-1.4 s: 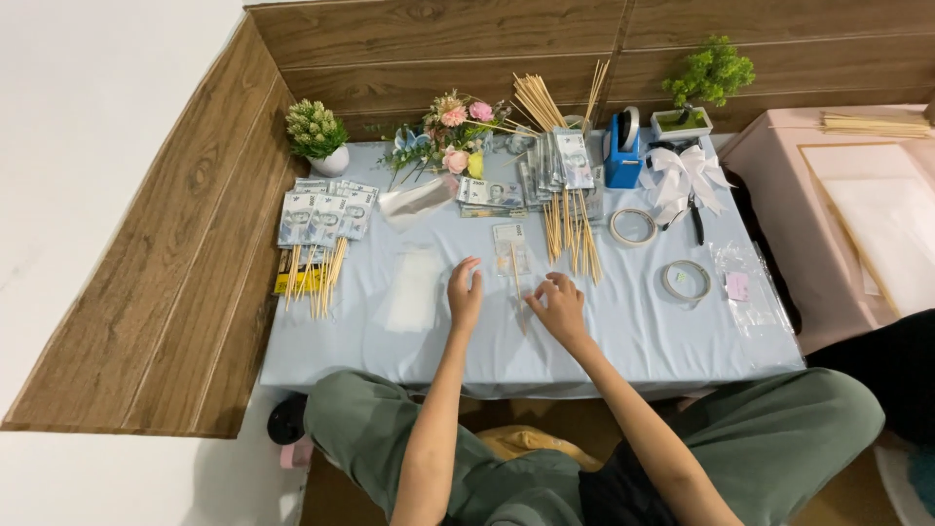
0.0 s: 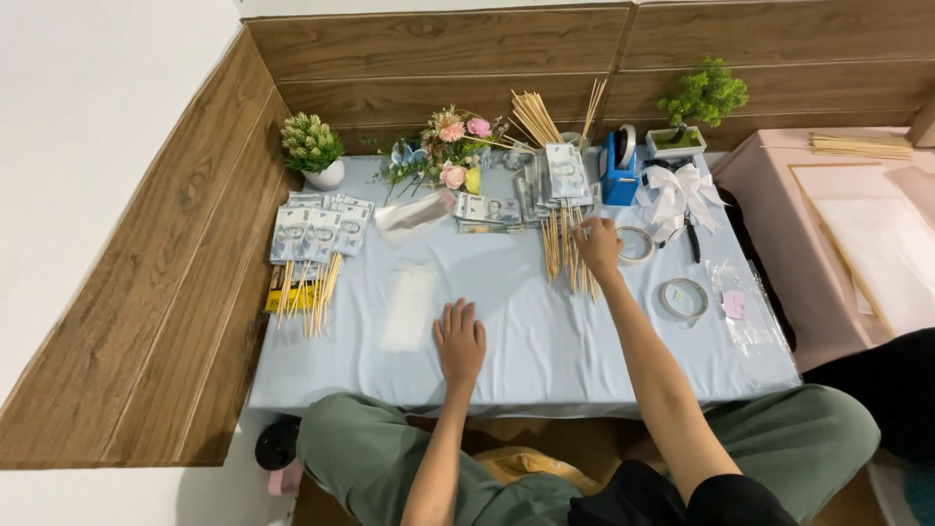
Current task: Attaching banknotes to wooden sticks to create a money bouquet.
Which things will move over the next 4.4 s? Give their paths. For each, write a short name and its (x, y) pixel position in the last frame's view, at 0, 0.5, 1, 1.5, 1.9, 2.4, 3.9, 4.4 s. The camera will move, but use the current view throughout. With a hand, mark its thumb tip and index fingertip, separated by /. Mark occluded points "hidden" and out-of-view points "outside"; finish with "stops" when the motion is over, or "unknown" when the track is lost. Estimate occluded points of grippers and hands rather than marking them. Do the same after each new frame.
left hand: (479, 323)/(473, 307) (479, 323)/(474, 305) (413, 297)/(413, 286) (403, 319)/(387, 305) (404, 316)/(388, 300) (397, 310)/(391, 301) (394, 298)/(401, 300) (390, 292)/(400, 296)
right hand: (576, 229)/(582, 227) (524, 320)/(518, 301) (526, 319)/(521, 302) (529, 319)/(525, 302) (529, 318)/(523, 301) (528, 316)/(522, 300) (528, 296)/(522, 289) (418, 269)/(409, 284)

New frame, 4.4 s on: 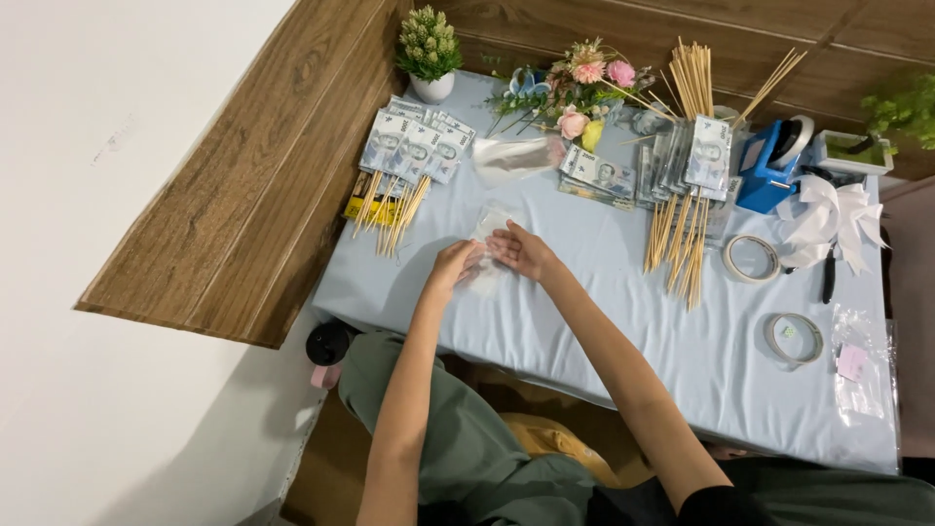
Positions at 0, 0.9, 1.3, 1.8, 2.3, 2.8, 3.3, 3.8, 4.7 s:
clear plastic sleeve: (489, 243) (574, 203) (606, 256) (609, 289) (610, 271) (585, 258) (559, 253) (558, 247) (564, 263)
loose blue banknote: (598, 172) (598, 172) (598, 172) (598, 172) (598, 172) (598, 172) (592, 173) (591, 169) (574, 265)
left hand: (476, 237)/(483, 243) (477, 234)/(486, 251) (584, 288)/(557, 255) (563, 286)/(559, 250) (554, 270)/(564, 255) (588, 261)/(585, 252) (567, 255)/(564, 247) (568, 247)/(564, 243) (561, 250)/(557, 244)
right hand: (509, 220)/(493, 232) (583, 209)/(579, 194) (612, 266)/(611, 247) (652, 291)/(651, 279) (659, 277)/(657, 272) (628, 270)/(625, 258) (624, 201)/(620, 182) (627, 187)/(618, 187) (603, 289)/(595, 283)

